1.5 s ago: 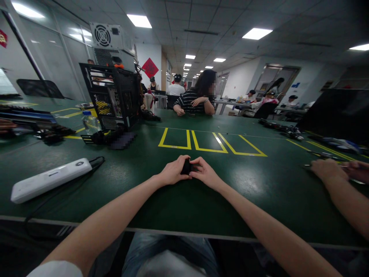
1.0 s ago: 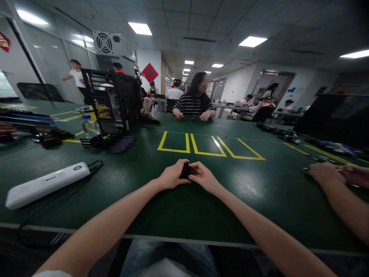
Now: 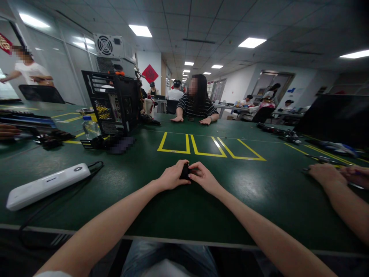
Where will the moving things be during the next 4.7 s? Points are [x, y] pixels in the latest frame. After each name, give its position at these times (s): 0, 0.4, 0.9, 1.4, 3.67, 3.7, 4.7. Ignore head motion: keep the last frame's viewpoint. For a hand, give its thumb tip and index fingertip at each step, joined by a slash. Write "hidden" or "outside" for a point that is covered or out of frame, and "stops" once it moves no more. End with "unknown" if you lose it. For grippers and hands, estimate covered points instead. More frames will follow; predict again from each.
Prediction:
small black device: [185, 172] [185, 171] [184, 171] [184, 170] [138, 189] [137, 189] [189, 167]
right hand: [191, 175]/[190, 168] [190, 177]/[190, 170] [192, 181]/[192, 166] [193, 180]/[192, 167] [207, 190]/[203, 181] [206, 190]/[201, 181] [193, 172]/[193, 164]

